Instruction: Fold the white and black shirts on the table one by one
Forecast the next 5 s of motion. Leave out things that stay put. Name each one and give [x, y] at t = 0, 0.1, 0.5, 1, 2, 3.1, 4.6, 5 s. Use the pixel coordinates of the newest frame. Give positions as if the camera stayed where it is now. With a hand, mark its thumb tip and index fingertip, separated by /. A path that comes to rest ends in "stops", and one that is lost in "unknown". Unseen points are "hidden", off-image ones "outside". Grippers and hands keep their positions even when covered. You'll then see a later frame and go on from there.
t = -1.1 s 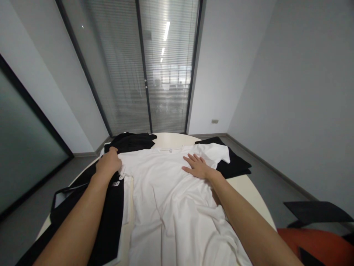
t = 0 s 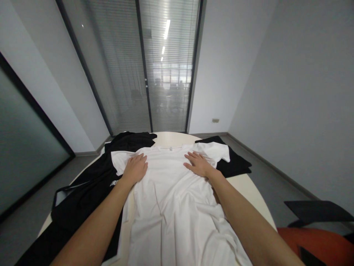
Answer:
white T-shirt: [174, 199] [174, 199] [174, 198] [175, 193] [175, 181] [177, 191] [178, 192] [179, 187]
left hand: [146, 163]/[146, 157] [148, 163]/[147, 158] [151, 165]/[147, 158] [139, 150]/[139, 147] [136, 133]/[136, 134] [147, 166]/[145, 160] [137, 181]/[137, 166] [139, 183]/[136, 172]
right hand: [184, 164]/[185, 156] [184, 163]/[185, 155] [193, 155]/[195, 152] [210, 144]/[211, 143] [207, 135]/[209, 134] [224, 144]/[222, 139] [219, 166]/[219, 155] [211, 166]/[213, 167]

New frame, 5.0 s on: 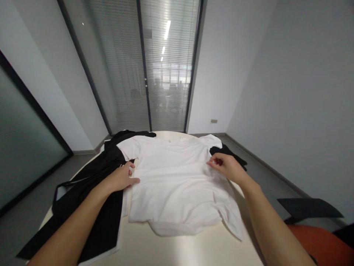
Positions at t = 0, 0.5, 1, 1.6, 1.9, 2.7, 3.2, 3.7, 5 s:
white T-shirt: [177, 183] [176, 176] [176, 171] [174, 163] [174, 162] [175, 172] [174, 172] [175, 171] [174, 189]
left hand: [139, 179]/[135, 169] [140, 165]/[138, 161] [142, 171]/[142, 164] [152, 182]/[156, 171] [151, 181]/[157, 176] [144, 173]/[146, 175] [141, 171]/[144, 171] [139, 171]/[141, 174] [157, 214]/[157, 214]
right hand: [208, 163]/[210, 164] [192, 183]/[193, 183] [180, 213]/[177, 208] [186, 181]/[182, 178] [183, 175]/[182, 174] [187, 196]/[184, 188] [187, 207]/[185, 203] [190, 223]/[186, 213] [189, 209]/[186, 207]

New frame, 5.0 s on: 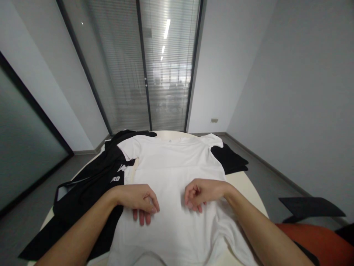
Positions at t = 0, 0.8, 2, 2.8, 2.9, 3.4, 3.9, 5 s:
white T-shirt: [174, 188] [176, 190] [177, 192] [173, 186] [174, 187] [172, 180] [172, 180] [172, 175]
left hand: [158, 214]/[158, 214] [158, 254]/[168, 194] [168, 185]/[173, 175] [188, 259]/[213, 233] outside/[220, 246] [184, 212]/[193, 213] [191, 214]/[193, 214] [188, 199]/[189, 199]
right hand: [190, 208]/[187, 206] [199, 202]/[202, 196] [187, 180]/[181, 172] [187, 177]/[184, 172] [187, 177]/[183, 172] [185, 177]/[182, 172] [185, 176]/[180, 168] [200, 203]/[195, 201]

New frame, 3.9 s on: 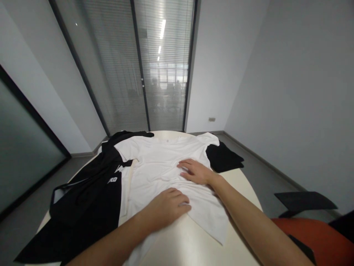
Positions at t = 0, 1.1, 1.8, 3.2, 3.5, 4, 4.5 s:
white T-shirt: [169, 179] [169, 174] [169, 174] [169, 174] [169, 175] [169, 178] [170, 186]
left hand: [187, 212]/[190, 211] [185, 197]/[186, 197] [181, 194]/[183, 195] [181, 196]/[184, 195] [180, 197]/[184, 196] [185, 212]/[187, 213] [201, 265]/[211, 249]
right hand: [182, 175]/[176, 167] [196, 200]/[192, 199] [189, 201]/[190, 199] [196, 210]/[197, 203] [194, 205]/[196, 206] [192, 197]/[199, 196] [185, 179]/[190, 184]

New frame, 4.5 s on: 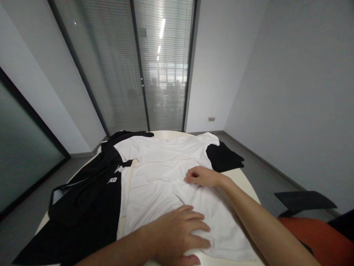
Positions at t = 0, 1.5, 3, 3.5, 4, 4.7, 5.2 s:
white T-shirt: [170, 186] [174, 194] [172, 189] [173, 187] [174, 184] [168, 182] [168, 180]
left hand: outside/[212, 249] [165, 211]/[161, 182] [141, 171]/[143, 164] [128, 154]/[124, 148] unknown
right hand: [185, 179]/[190, 184] [168, 177]/[166, 168] outside [133, 264]/[114, 263] [132, 256]/[120, 257] [149, 153]/[145, 147] [143, 150]/[141, 142]

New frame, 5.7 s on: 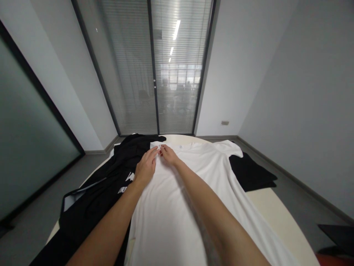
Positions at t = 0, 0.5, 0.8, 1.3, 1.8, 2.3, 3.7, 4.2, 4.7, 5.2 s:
white T-shirt: [183, 198] [182, 199] [181, 198] [181, 200] [185, 205] [186, 207] [186, 207] [186, 203] stops
left hand: [153, 160]/[160, 151] [151, 162]/[155, 159] [150, 167]/[154, 161] [147, 167]/[153, 166] [150, 164]/[152, 164] [152, 165]/[151, 160] [163, 166]/[160, 164] [164, 170]/[161, 170] [165, 173]/[165, 169] [165, 178]/[166, 173]
right hand: [161, 147]/[158, 146] [164, 154]/[162, 146] [163, 151]/[158, 145] [164, 153]/[161, 148] [154, 176]/[153, 166] [155, 179]/[155, 165] [169, 162]/[167, 156] [163, 156]/[164, 149] [167, 153]/[164, 145] [170, 154]/[170, 146]

